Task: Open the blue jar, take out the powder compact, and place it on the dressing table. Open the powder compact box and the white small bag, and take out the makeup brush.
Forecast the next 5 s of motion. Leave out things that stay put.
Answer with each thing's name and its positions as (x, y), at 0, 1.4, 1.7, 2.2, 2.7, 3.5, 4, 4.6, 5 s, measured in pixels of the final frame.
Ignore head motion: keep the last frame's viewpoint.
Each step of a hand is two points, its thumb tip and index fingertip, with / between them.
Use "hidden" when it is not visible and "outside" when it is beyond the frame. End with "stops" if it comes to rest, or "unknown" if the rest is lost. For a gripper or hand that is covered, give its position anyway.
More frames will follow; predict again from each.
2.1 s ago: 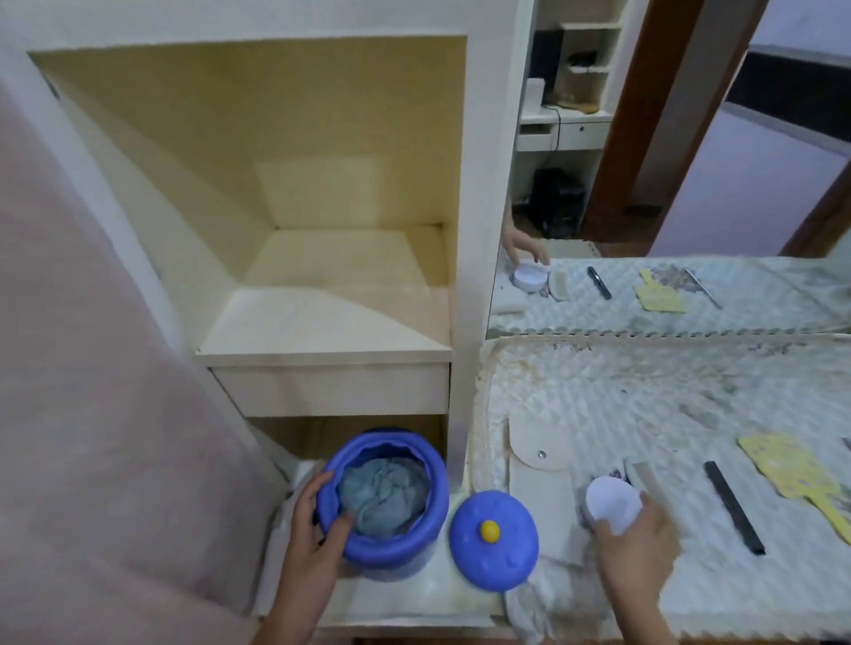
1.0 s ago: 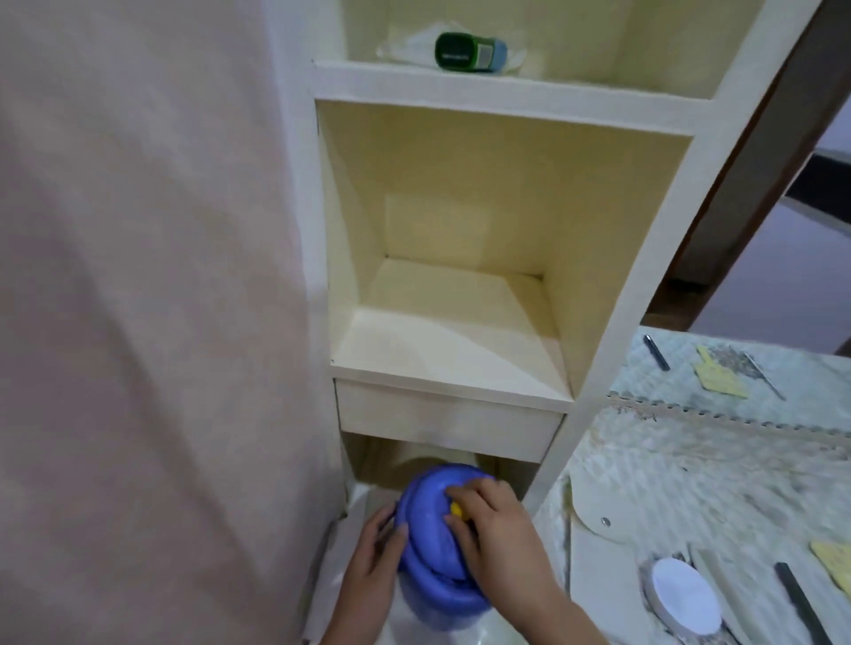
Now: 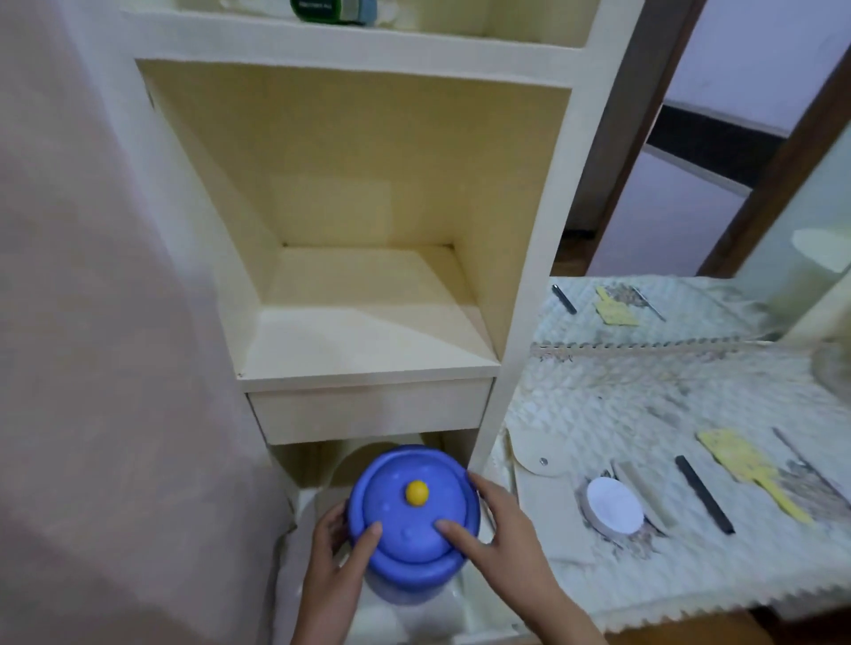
blue plastic jar: (414, 543) (371, 552) stops
blue lid with yellow knob: (416, 504) (350, 528) stops
round white powder compact: (613, 508) (657, 489) (680, 453) (686, 432) (725, 413) (735, 414) (730, 419) (693, 458) (717, 445)
white comb: (645, 496) (645, 496) (645, 496) (645, 496) (645, 496) (645, 496) (645, 496) (659, 491) (684, 470)
black makeup pencil: (705, 495) (705, 495) (705, 495) (705, 495) (705, 495) (705, 495) (705, 495) (705, 495) (695, 465)
left hand: (383, 537)/(358, 499) (641, 535)/(592, 492) (657, 504)/(611, 449) (667, 489)/(620, 435) (687, 470)/(630, 430) (660, 471)/(606, 448) (663, 491)/(606, 467) (657, 543)/(594, 504) (672, 533)/(616, 493)
right hand: (445, 533)/(458, 468) (675, 523)/(661, 491) (647, 493)/(620, 451) (646, 473)/(620, 441) (654, 467)/(622, 409) (676, 455)/(649, 397) (662, 459)/(644, 405) (643, 477)/(642, 466) (667, 489)/(669, 465)

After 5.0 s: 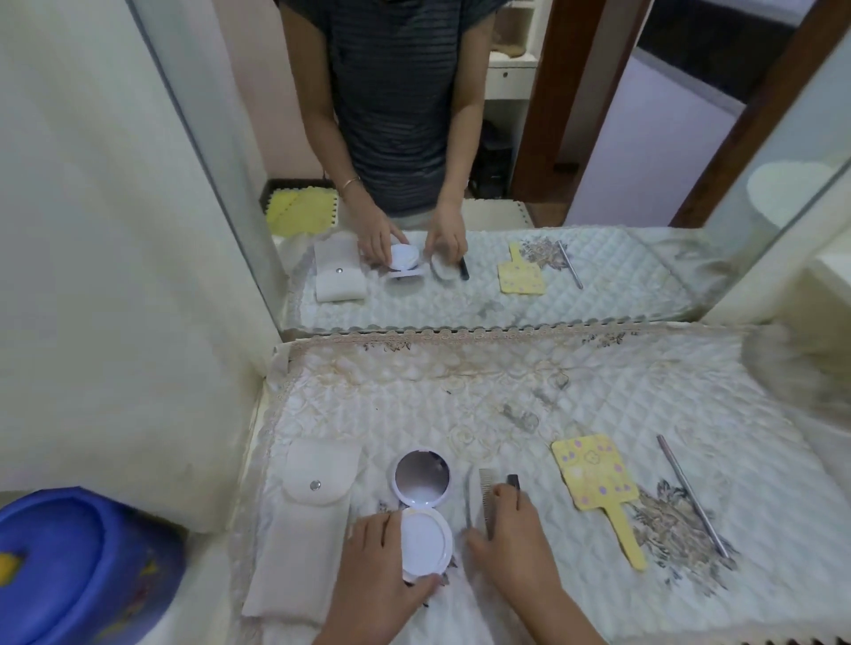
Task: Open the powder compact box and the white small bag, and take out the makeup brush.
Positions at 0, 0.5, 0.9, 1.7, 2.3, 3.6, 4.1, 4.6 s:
round white powder compact: (423, 520) (472, 503) (502, 496) (453, 523) stops
white snap pouch: (304, 525) (304, 525) (304, 525) (331, 531) (335, 574) (341, 578) (330, 612) (298, 622)
white comb: (481, 505) (507, 518) stops
black makeup pencil: (515, 492) (542, 491) (566, 482) (550, 509) stops
bunch of silver makeup brushes: hidden hidden hidden hidden hidden (333, 523) (344, 548) (332, 517)
left hand: (440, 587)/(409, 522) (483, 566)/(445, 520) (508, 562)/(462, 515) (336, 516)/(284, 486) (342, 565)/(339, 544) (335, 596)/(333, 567) (332, 629)/(329, 589) outside/(300, 608)
right hand: (470, 521)/(490, 487) (517, 538)/(511, 516) (555, 495)/(551, 473) (371, 495)/(352, 451) (344, 467)/(354, 466) (338, 516)/(338, 502) (352, 533)/(350, 537) (361, 482)/(360, 477)

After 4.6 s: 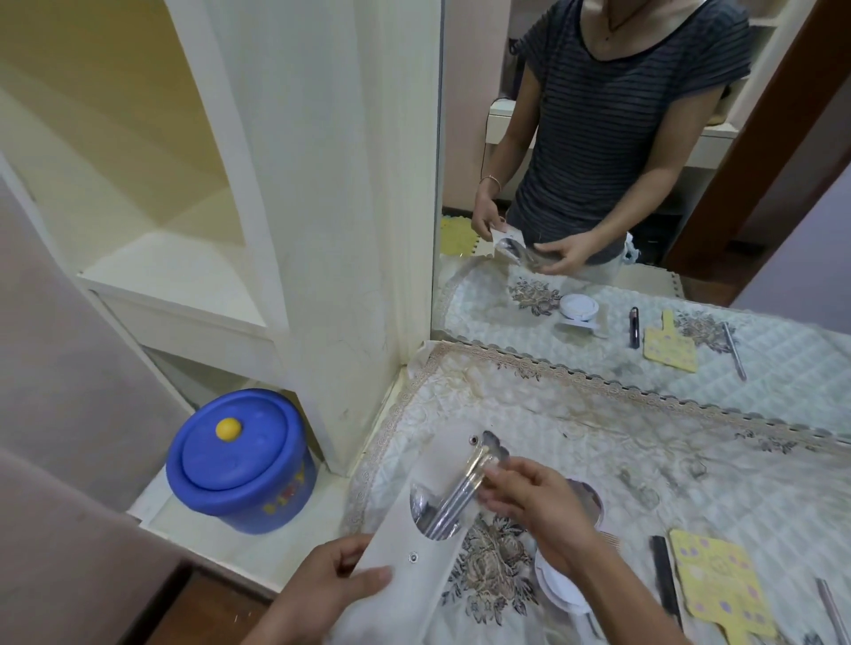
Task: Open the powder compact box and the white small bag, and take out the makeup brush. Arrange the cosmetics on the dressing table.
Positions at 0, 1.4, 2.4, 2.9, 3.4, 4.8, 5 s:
white snap pouch: (403, 568) (412, 552) (427, 550) (431, 567) (439, 517) (589, 527) (589, 527)
black makeup pencil: (666, 582) (666, 582) (666, 582) (666, 582) (666, 582) (721, 583) (772, 610)
bunch of silver makeup brushes: (463, 489) (517, 500) (517, 500) (517, 500) (514, 504) (628, 560) (628, 560)
left hand: (402, 607)/(401, 560) (417, 541)/(416, 522) (432, 519)/(431, 496) (430, 524)/(434, 526) (447, 514)/(436, 491) (692, 586)/(678, 576) (736, 620)/(733, 606)
right hand: (482, 476)/(478, 473) (458, 429)/(453, 426) (430, 498)/(463, 462) (430, 519)/(429, 506) (505, 543)/(500, 527) outside (809, 626)/(792, 608)

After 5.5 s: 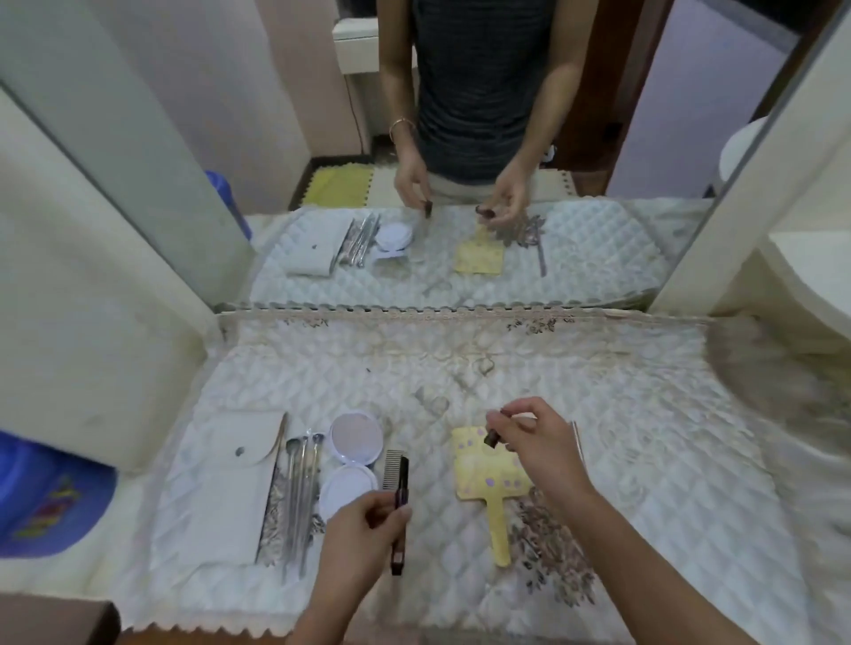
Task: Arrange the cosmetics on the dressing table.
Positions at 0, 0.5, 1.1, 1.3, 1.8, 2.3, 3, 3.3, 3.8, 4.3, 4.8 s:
black makeup pencil: (400, 515) (464, 508) (552, 513) (556, 523) (556, 523) (556, 523) (558, 517) (559, 514) (549, 496) (551, 500) (546, 502)
short black pencil cap: (493, 436) (514, 486) (572, 499) stops
thin silver-pink makeup pencil: (578, 446) (578, 446) (578, 446) (585, 467) (536, 462) (664, 547) (667, 571) (584, 540) (567, 533) (551, 507) (551, 507)
small silver pencil cap: hidden hidden hidden hidden hidden (570, 416) (598, 504) hidden hidden hidden (588, 500)
left hand: (409, 509)/(409, 505) (476, 497)/(471, 486) (550, 495)/(541, 494) (536, 482)/(533, 482) (513, 407)/(524, 411) (573, 384)/(580, 398) (609, 473)/(603, 476) (557, 492)/(548, 483) (551, 505)/(545, 513) (564, 512)/(553, 485) (544, 498)/(535, 486)
right hand: (487, 410)/(497, 414) (510, 471)/(514, 468) (591, 481)/(591, 464) (590, 484)/(585, 481) (529, 467)/(521, 465) (649, 535)/(651, 538) (653, 520)/(654, 515) (582, 495)/(578, 487) (565, 487)/(564, 489) (576, 500)/(574, 467) (582, 493)/(573, 460)

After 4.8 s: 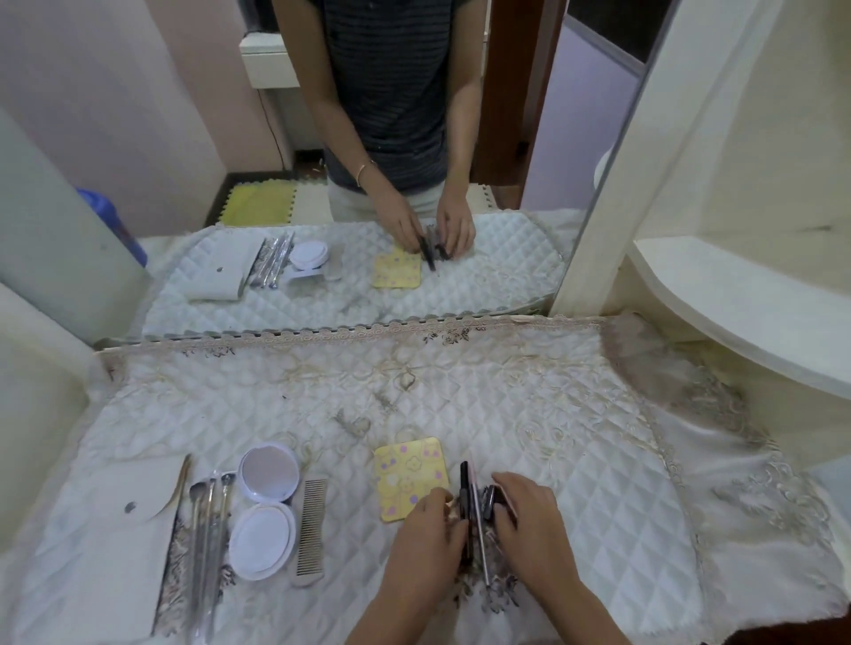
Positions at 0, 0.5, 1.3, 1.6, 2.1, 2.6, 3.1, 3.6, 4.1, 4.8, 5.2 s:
round white powder compact: (265, 513) (266, 511) (261, 514) (286, 507) (236, 523) (256, 524) (308, 515) stops
white comb: (308, 531) (308, 531) (308, 531) (308, 531) (301, 557) (318, 559) (380, 569) (372, 530) (373, 518) stops
yellow hand mirror: (411, 481) (410, 483) (387, 486) (389, 484) (404, 479) (404, 479) (404, 479) (418, 478) (422, 498) stops
left hand: (465, 508)/(456, 497) (309, 550)/(264, 516) (284, 562)/(249, 517) (307, 561)/(272, 513) (256, 569)/(221, 527) (279, 573)/(236, 524) (334, 546)/(291, 521) (376, 557)/(366, 498) (363, 568)/(364, 489) (442, 544)/(438, 514) (477, 571)/(466, 486)
right hand: (501, 497)/(491, 466) (405, 562)/(414, 516) (329, 570)/(336, 547) (383, 542)/(377, 506) (297, 564)/(303, 510) (296, 595)/(319, 551) (356, 534)/(352, 479) (406, 488)/(417, 477) (409, 513)/(417, 488) (485, 525)/(486, 500) (494, 510)/(488, 481)

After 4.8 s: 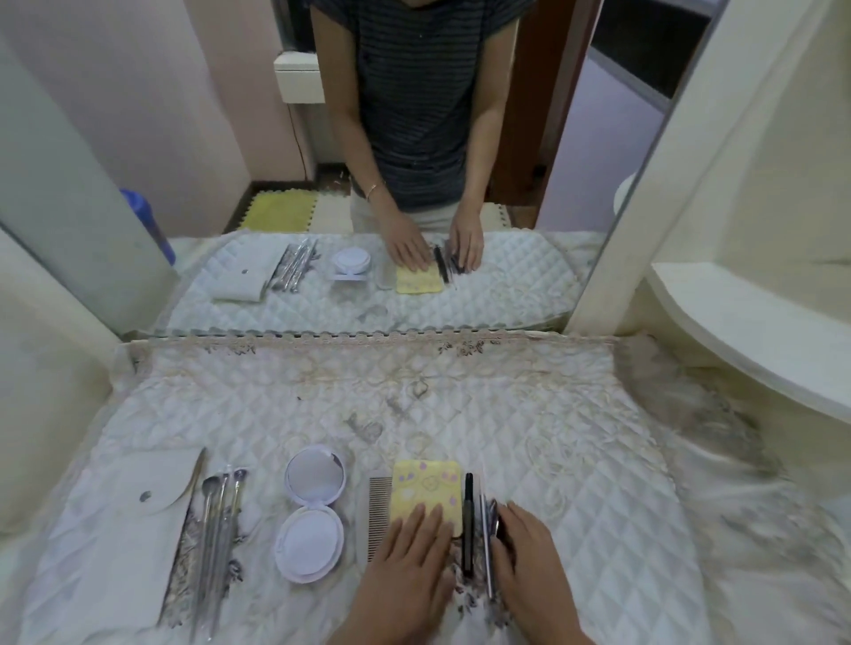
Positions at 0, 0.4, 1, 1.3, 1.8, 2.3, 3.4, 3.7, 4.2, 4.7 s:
white snap pouch: (136, 535) (136, 535) (136, 535) (136, 535) (136, 535) (133, 539) (213, 541) (245, 539) stops
black makeup pencil: (468, 524) (469, 514) (466, 502) (467, 500) (468, 528) stops
bunch of silver makeup brushes: (217, 548) (217, 548) (217, 548) (217, 548) (217, 548) (203, 554) (280, 533) (394, 517) (562, 529) (556, 537)
left hand: (448, 554)/(444, 523) (481, 584)/(474, 496) (496, 600)/(479, 533) (496, 572)/(477, 529) (379, 569)/(372, 549) (113, 591)/(113, 578) (193, 567)/(184, 554) (207, 571)/(217, 564) (374, 561)/(378, 545) (509, 619)/(532, 580)
right hand: (491, 536)/(492, 512) (501, 522)/(496, 493) (501, 528)/(498, 492) (497, 538)/(482, 492) (484, 529)/(481, 513) (190, 582)/(204, 554) (264, 549)/(254, 557) (382, 534)/(376, 527) (554, 536)/(555, 536) (580, 534)/(576, 524)

